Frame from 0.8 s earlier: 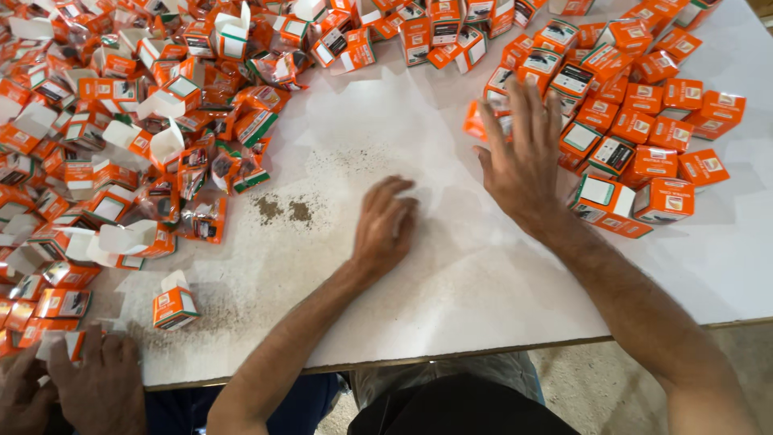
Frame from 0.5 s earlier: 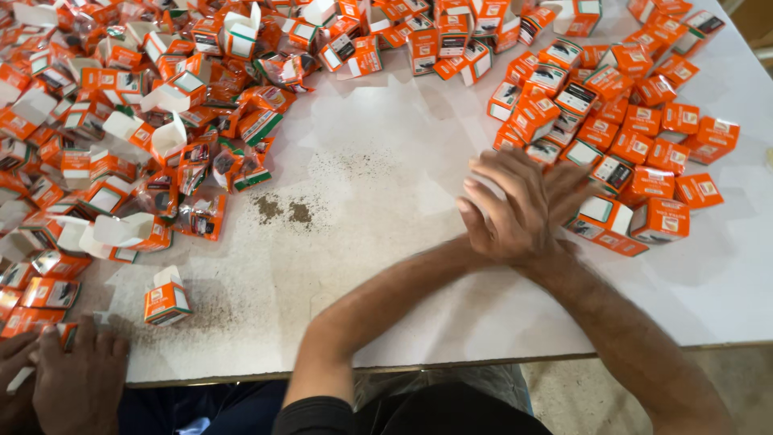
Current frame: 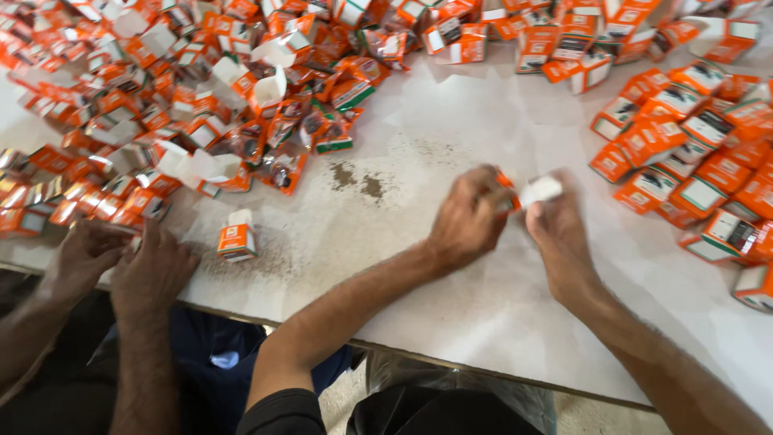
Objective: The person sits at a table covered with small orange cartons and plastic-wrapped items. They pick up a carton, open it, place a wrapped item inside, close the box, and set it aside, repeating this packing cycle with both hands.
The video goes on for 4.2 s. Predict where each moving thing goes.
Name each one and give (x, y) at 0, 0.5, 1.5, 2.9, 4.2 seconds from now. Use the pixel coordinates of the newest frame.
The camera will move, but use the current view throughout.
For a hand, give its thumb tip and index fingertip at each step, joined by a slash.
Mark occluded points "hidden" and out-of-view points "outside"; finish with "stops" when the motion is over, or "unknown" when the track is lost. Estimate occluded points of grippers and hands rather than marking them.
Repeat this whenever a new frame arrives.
orange carton: (527, 193) (482, 214) (480, 214) (475, 209) (510, 191)
orange plastic-wrapped item: hidden (293, 156) (474, 204) hidden hidden
left hand: (515, 208)/(512, 186) (302, 173)/(283, 150) (480, 229)/(486, 206) (469, 189)/(476, 196) (475, 231)/(479, 210)
right hand: (537, 206)/(564, 168) (472, 236)/(491, 205) (480, 243)/(486, 197) (486, 232)/(481, 199) (510, 216)/(505, 180)

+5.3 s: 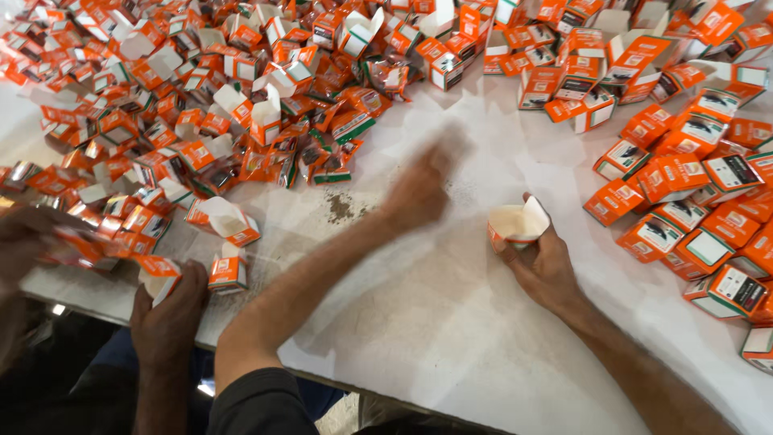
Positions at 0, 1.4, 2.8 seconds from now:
orange carton: (516, 225) (501, 250) (476, 247)
orange and green plastic-wrapped item: (333, 162) (476, 251) (472, 242)
left hand: (435, 180)/(454, 138) (459, 254)/(450, 253) (459, 233)/(474, 234)
right hand: (501, 243)/(524, 201) (493, 268)/(487, 241) (490, 272)/(485, 240)

